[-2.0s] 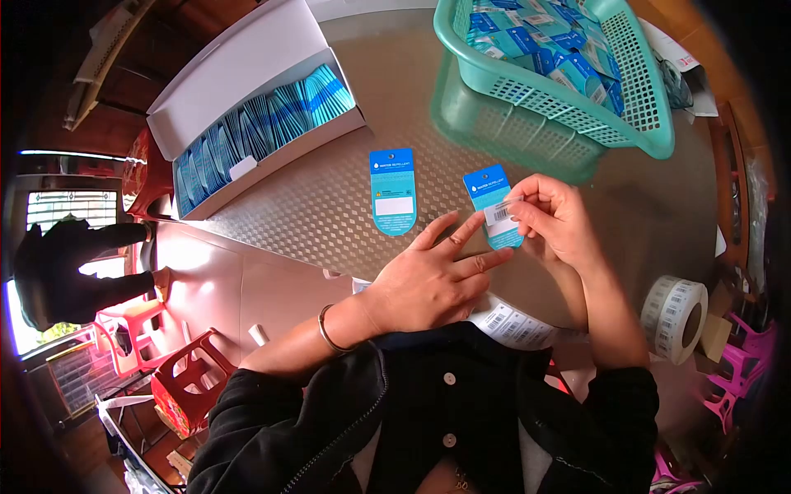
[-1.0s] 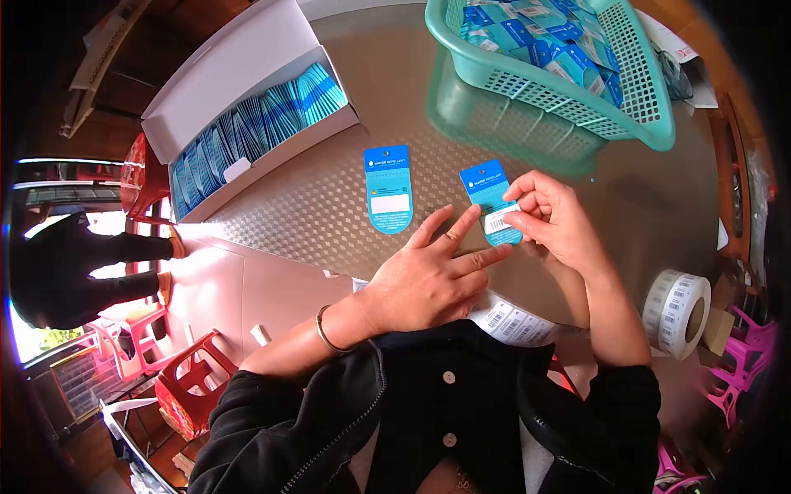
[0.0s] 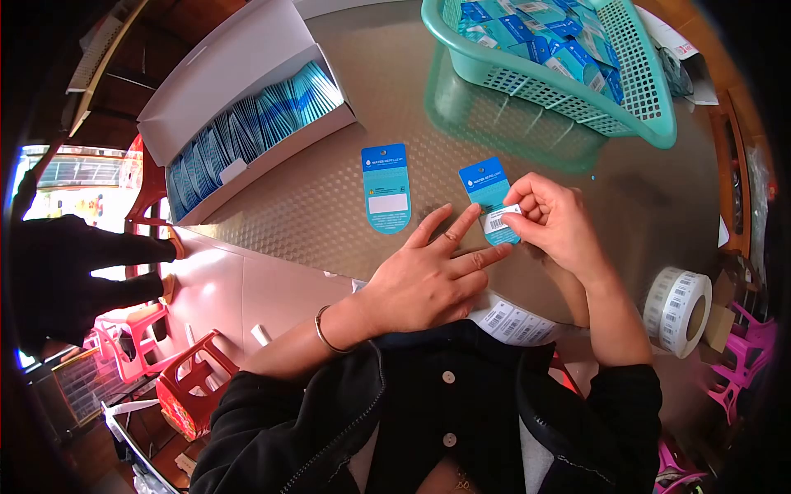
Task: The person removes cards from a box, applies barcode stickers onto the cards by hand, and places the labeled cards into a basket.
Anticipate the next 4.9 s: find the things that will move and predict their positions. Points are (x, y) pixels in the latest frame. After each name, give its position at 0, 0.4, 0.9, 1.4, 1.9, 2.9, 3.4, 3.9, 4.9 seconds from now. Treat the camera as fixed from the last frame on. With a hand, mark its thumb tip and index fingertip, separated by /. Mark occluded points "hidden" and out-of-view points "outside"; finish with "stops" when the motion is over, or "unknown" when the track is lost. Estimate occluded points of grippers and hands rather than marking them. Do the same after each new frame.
blue and teal card: (489, 200) (489, 199) (489, 199) (492, 199) (494, 201) (513, 230) (531, 235) (572, 9) hidden
blue and teal card: (386, 188) (386, 188) (386, 188) (386, 188) (386, 188) (386, 188) (386, 188) (386, 188) (488, 191)
white barcode sticker: (501, 220) (500, 220) (500, 218) (499, 216) (501, 217) (511, 249) (522, 259) (555, 1) hidden
strip of barcode labels: (509, 322) (509, 322) (509, 322) (509, 322) (509, 322) (491, 347) (504, 349) (510, 346) (504, 352)
left hand: (463, 302)/(461, 283) (464, 302)/(460, 284) (465, 300)/(461, 282) (465, 301)/(460, 286) (466, 302)/(466, 284) (438, 316)/(430, 306) (435, 315)/(423, 306) (428, 299)/(423, 294) (443, 315)/(447, 306)
right hand: (507, 217)/(509, 206) (505, 217)/(511, 206) (502, 222)/(512, 200) (507, 218)/(518, 185) (518, 193)/(519, 155) (524, 221)/(517, 195) (550, 218)/(542, 190) (643, 82)/(652, 36) (510, 256)/(489, 200)

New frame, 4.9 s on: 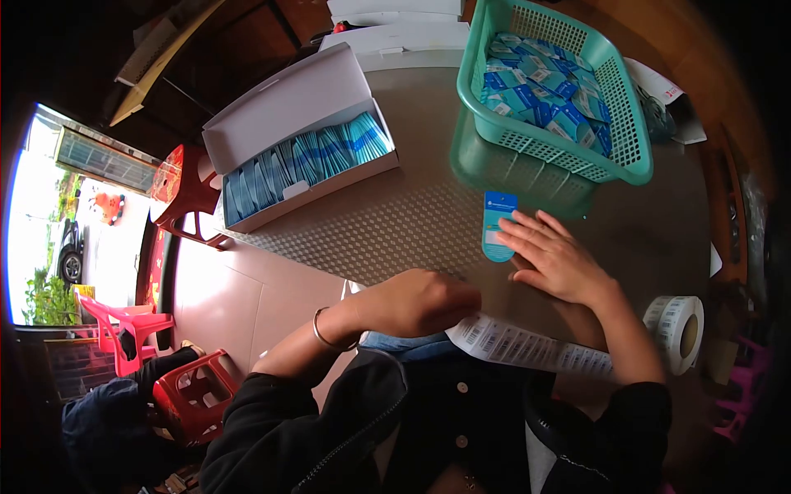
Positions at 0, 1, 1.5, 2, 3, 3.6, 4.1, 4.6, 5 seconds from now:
blue and teal card: (499, 226) (536, 190) (536, 190) (536, 190) (531, 180) stops
white barcode sticker: hidden (531, 236) (532, 202) (529, 209) (531, 222) (527, 229) stops
strip of barcode labels: (513, 346) (541, 262) (546, 280) (526, 310) (534, 298) stops
left hand: (464, 317)/(467, 310) (522, 235)/(526, 249) (494, 258)/(500, 249) (487, 284)/(490, 275) (501, 277)/(503, 269) stops
right hand: (516, 279)/(501, 234) (534, 254)/(534, 236) (546, 199)/(541, 197) (542, 208)/(541, 203) (539, 220)/(539, 203) (531, 228)/(535, 219) stops

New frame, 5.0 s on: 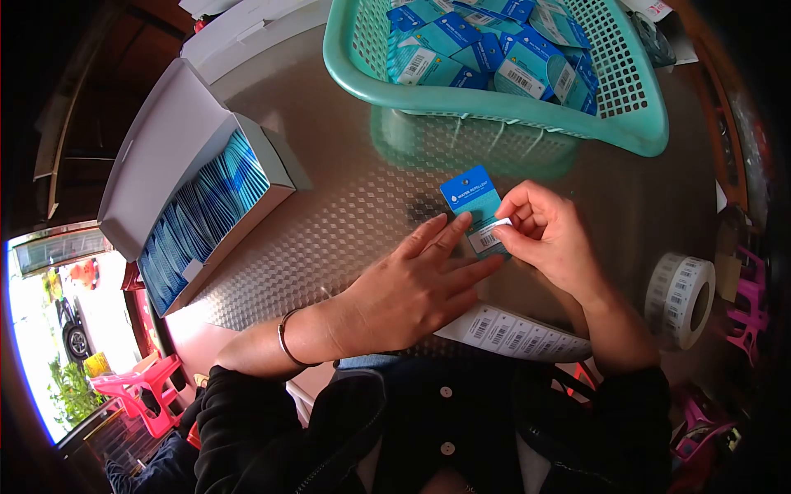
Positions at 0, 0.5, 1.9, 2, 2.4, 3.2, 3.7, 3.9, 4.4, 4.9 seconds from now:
blue and teal card: (477, 210) hidden (474, 211) (474, 211) (474, 211) (476, 214) (499, 250) (509, 281) (540, 62) hidden
white barcode sticker: (488, 236) hidden (492, 232) (492, 232) (492, 231) (490, 236) (502, 268) (516, 298) (518, 69) hidden
strip of barcode labels: (509, 333) (509, 333) (509, 333) (509, 333) (509, 333) (509, 333) (515, 371) (510, 400) (489, 414) (413, 469)

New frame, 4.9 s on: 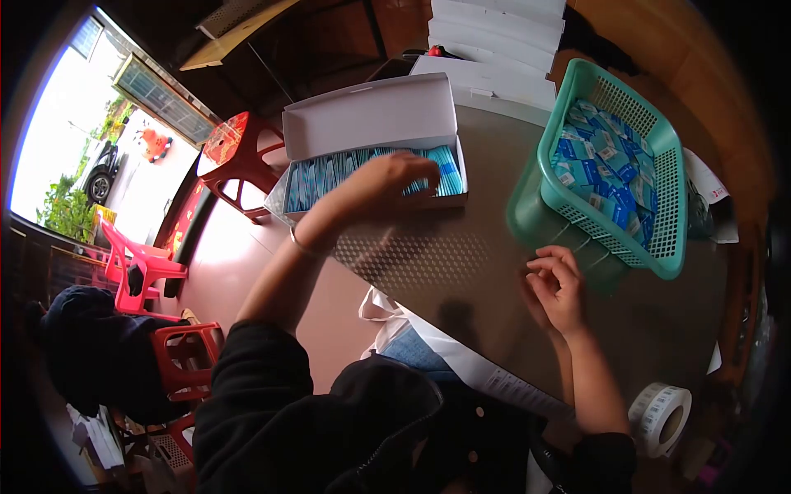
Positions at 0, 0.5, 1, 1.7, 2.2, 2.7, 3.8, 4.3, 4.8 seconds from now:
left hand: (429, 198)/(434, 190) (409, 163)/(439, 153) (414, 161)/(435, 149) (432, 187)/(421, 158) (424, 179)/(427, 167) (434, 151)/(448, 151) (409, 173)/(435, 167) (411, 165)/(426, 172) (403, 160)/(419, 171)

